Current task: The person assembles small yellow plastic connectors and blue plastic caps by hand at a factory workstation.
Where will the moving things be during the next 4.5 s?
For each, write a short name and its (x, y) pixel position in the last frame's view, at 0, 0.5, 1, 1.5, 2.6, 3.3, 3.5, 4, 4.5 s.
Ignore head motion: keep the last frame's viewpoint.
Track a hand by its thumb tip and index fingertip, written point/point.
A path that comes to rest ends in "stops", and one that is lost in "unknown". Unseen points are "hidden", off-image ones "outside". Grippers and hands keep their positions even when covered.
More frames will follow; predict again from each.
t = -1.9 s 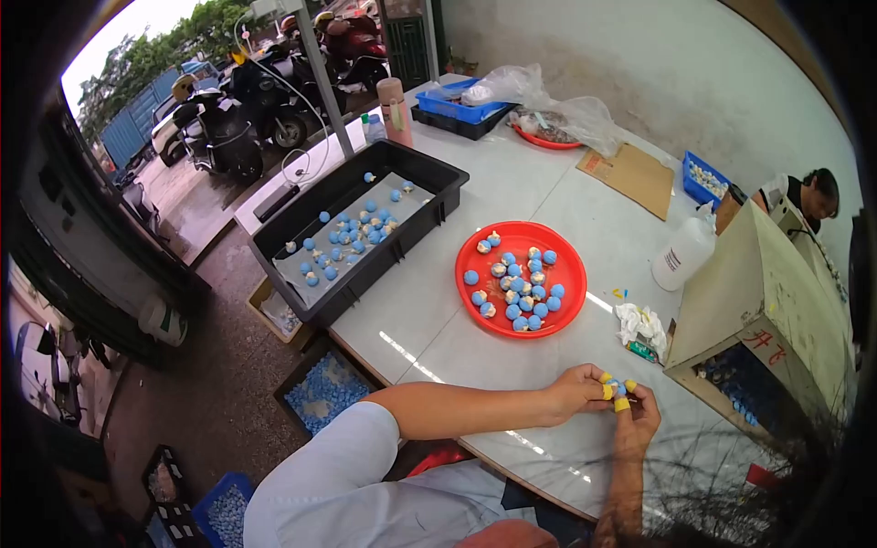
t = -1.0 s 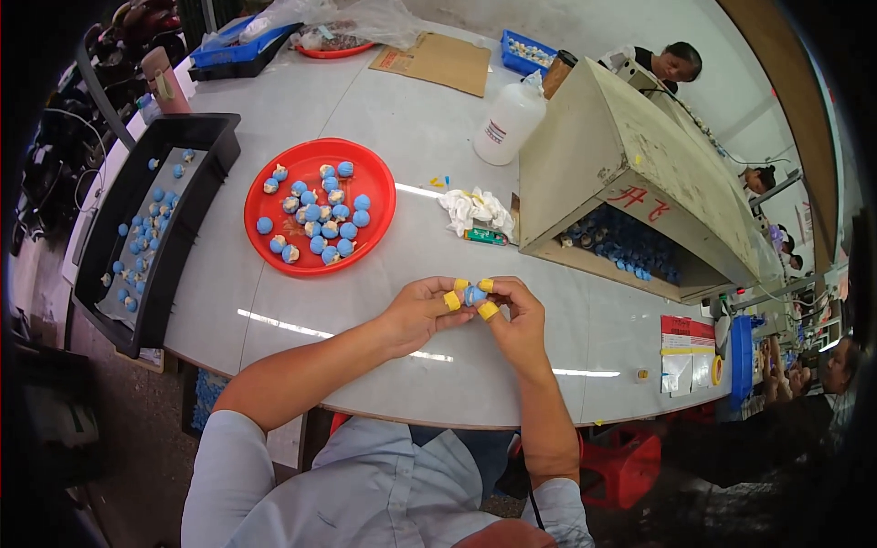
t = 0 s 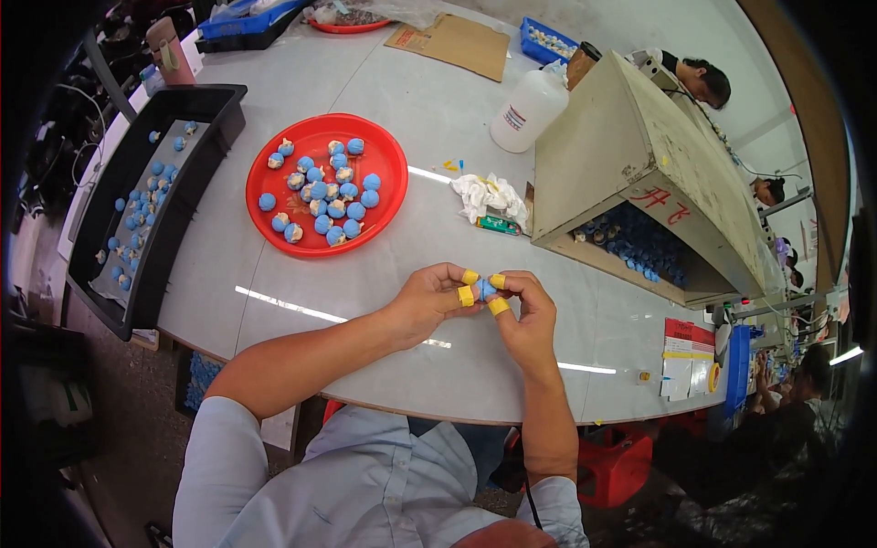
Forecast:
blue-haired doll head: (482, 289) (480, 293) (481, 290) (475, 302) (474, 273) (471, 290) stops
left hand: (475, 286)/(477, 280) (477, 293)/(476, 283) (476, 276)/(476, 285) (475, 289)/(474, 293) (471, 267)/(466, 263) (466, 290)/(467, 287) stops
right hand: (493, 295)/(497, 281) (494, 299)/(498, 292) (480, 290)/(482, 289) (486, 285)/(485, 303) (483, 283)/(478, 274) (480, 295)/(479, 288) stops

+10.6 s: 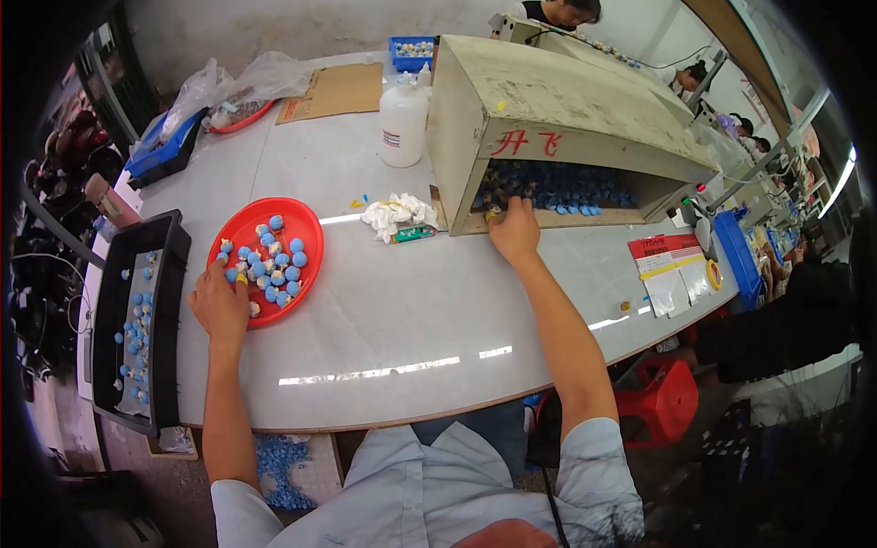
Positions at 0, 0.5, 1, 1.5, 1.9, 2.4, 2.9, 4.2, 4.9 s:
blue-haired doll head: hidden (434, 302) (418, 323) (420, 329) (422, 341) (423, 342) (421, 334) (419, 333) (419, 325)
small glue bottle with blue nozzle: (626, 306) (626, 306) (637, 316) (480, 318) (469, 351) (462, 353) (455, 360) (454, 362) (544, 318)
left hand: (237, 279)/(223, 260) (433, 303)/(433, 295) (421, 323)/(419, 313) (420, 329)/(423, 317) (422, 342)/(427, 331) (423, 343)/(428, 333) (418, 334)/(424, 326) (420, 333)/(424, 328) (418, 325)/(423, 319)
right hand: (499, 216)/(510, 202) (436, 312)/(444, 292) (627, 308)/(655, 310) (479, 320)/(486, 299) (456, 352)/(464, 335) (450, 352)/(460, 338) (445, 356)/(454, 344) (444, 356)/(453, 343) (539, 321)/(547, 306)

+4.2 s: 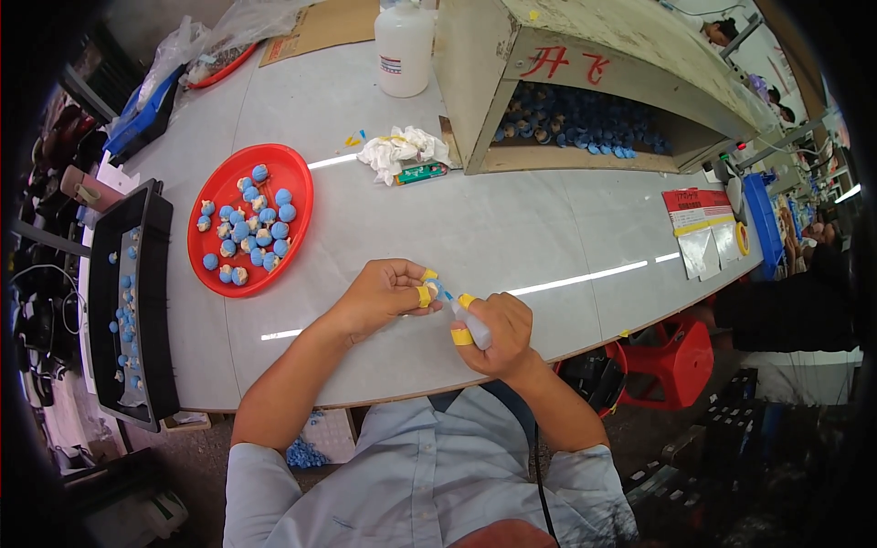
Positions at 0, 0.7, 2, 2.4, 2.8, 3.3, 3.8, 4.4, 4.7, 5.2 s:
blue-haired doll head: (430, 290) (431, 280) (434, 263) (431, 239) (430, 242) (445, 244) (445, 247) (445, 248) (447, 251) (444, 260)
small glue bottle with blue nozzle: (473, 326) (574, 274) (668, 272) stops
blue plastic hair cap: hidden hidden (629, 156) (447, 239) (436, 238) (452, 240) (449, 245) (448, 245) (447, 248) hidden
left hand: (432, 291)/(436, 283) (429, 281)/(435, 272) (434, 266)/(430, 252) (434, 243)/(423, 231) (427, 241)/(422, 233) (430, 242)/(438, 235) (434, 246)/(439, 238) (433, 245)/(438, 237) (430, 238)/(442, 248) (432, 245)/(436, 251)
right hand: (460, 319)/(471, 305) (568, 277)/(578, 259) (594, 158)/(601, 144) (456, 235)/(445, 220) (448, 241)/(443, 226) (459, 244)/(454, 226) (458, 248)/(454, 232) (453, 248)/(451, 235) (442, 248)/(451, 247) (446, 238)/(455, 257)

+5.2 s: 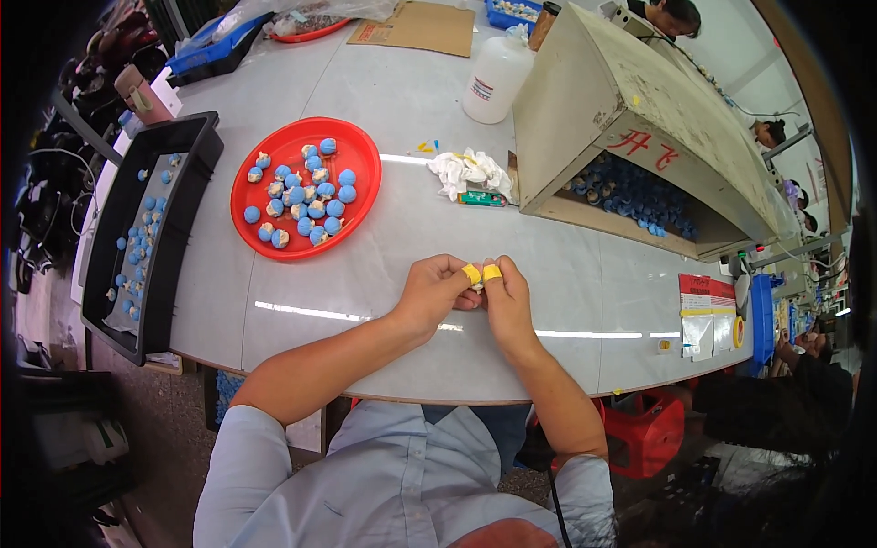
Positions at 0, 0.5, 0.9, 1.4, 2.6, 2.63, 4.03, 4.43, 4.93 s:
blue-haired doll head: (480, 284) (479, 288) (478, 289) (476, 264) stops
right hand: (487, 264)/(489, 283) (489, 267)/(491, 285) (489, 267)/(491, 285) (492, 264)/(489, 260) (484, 278)/(482, 269) (484, 278)/(481, 268) (487, 274)/(479, 268) stops

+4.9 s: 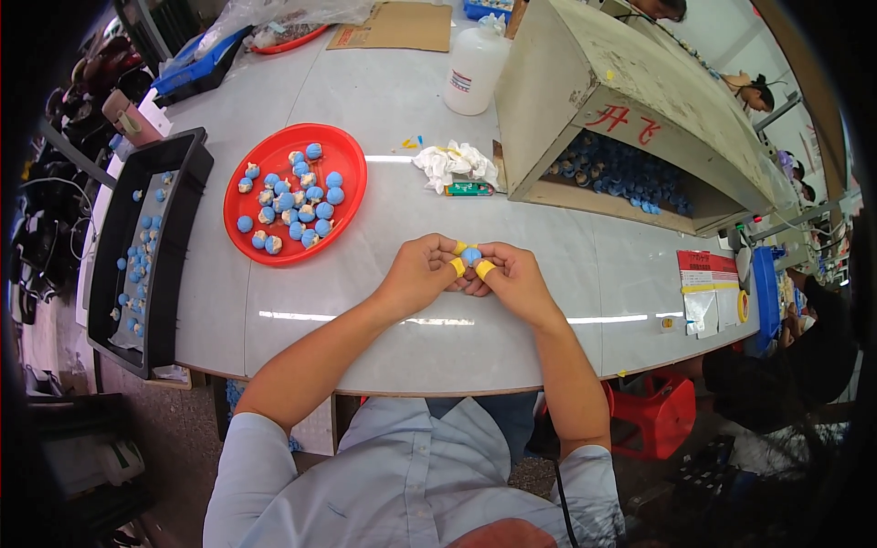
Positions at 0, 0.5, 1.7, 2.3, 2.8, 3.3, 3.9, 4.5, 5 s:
blue-haired doll head: (471, 256) (470, 255) (470, 260) (471, 258) (478, 255) (582, 185) hidden hidden hidden
blue-haired doll head: hidden hidden hidden hidden hidden (314, 188) (484, 271) (461, 273) (466, 296)
small glue bottle with blue nozzle: (669, 322) (669, 322) (669, 322) (669, 322) (669, 322) (669, 322) (669, 322) (667, 323) (520, 321)
left hand: (463, 259)/(463, 252) (462, 261)/(461, 250) (459, 265)/(460, 255) (462, 259)/(462, 246) (468, 263)/(466, 250) (322, 202)/(310, 175) (479, 263)/(473, 247) (462, 273)/(463, 258) (468, 295)/(472, 280)
right hand: (481, 263)/(468, 253) (479, 263)/(468, 250) (480, 265)/(471, 251) (483, 261)/(477, 246) (485, 259)/(481, 250) (574, 193)/(582, 188) (488, 278)/(507, 239) (657, 310)/(677, 314) (508, 321)/(519, 302)

